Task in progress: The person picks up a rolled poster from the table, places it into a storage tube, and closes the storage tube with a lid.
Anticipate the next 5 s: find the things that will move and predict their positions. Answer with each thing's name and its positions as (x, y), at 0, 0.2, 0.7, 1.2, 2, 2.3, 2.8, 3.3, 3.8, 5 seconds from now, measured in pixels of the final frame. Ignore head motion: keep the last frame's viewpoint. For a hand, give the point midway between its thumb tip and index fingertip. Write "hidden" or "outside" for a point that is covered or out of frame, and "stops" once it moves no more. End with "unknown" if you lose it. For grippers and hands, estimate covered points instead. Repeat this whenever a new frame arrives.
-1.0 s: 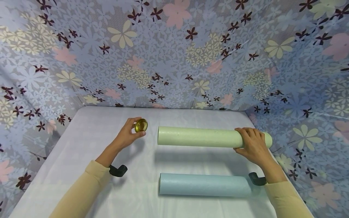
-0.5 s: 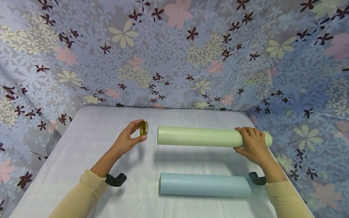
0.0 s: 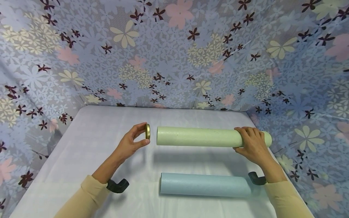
gold metal lid: (148, 132) (150, 134) (153, 137) (154, 137) (154, 138) (154, 139) (154, 138) (153, 138) (153, 138) hidden
left hand: (153, 131) (155, 134) (158, 136) (159, 137) (160, 139) (161, 141) (160, 141) (159, 140) (160, 140) (169, 135)

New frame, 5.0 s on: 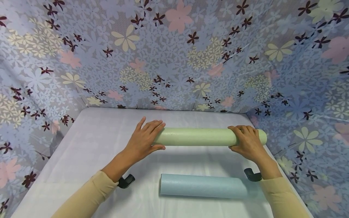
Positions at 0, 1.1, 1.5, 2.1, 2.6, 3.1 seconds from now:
light green storage tube: (210, 137) (208, 137) (208, 141) (210, 150) (209, 153) (209, 154)
left hand: (169, 136) (171, 136) (172, 140) (175, 148) (176, 150) (175, 151)
right hand: (233, 137) (230, 138) (230, 142) (232, 151) (231, 154) (231, 155)

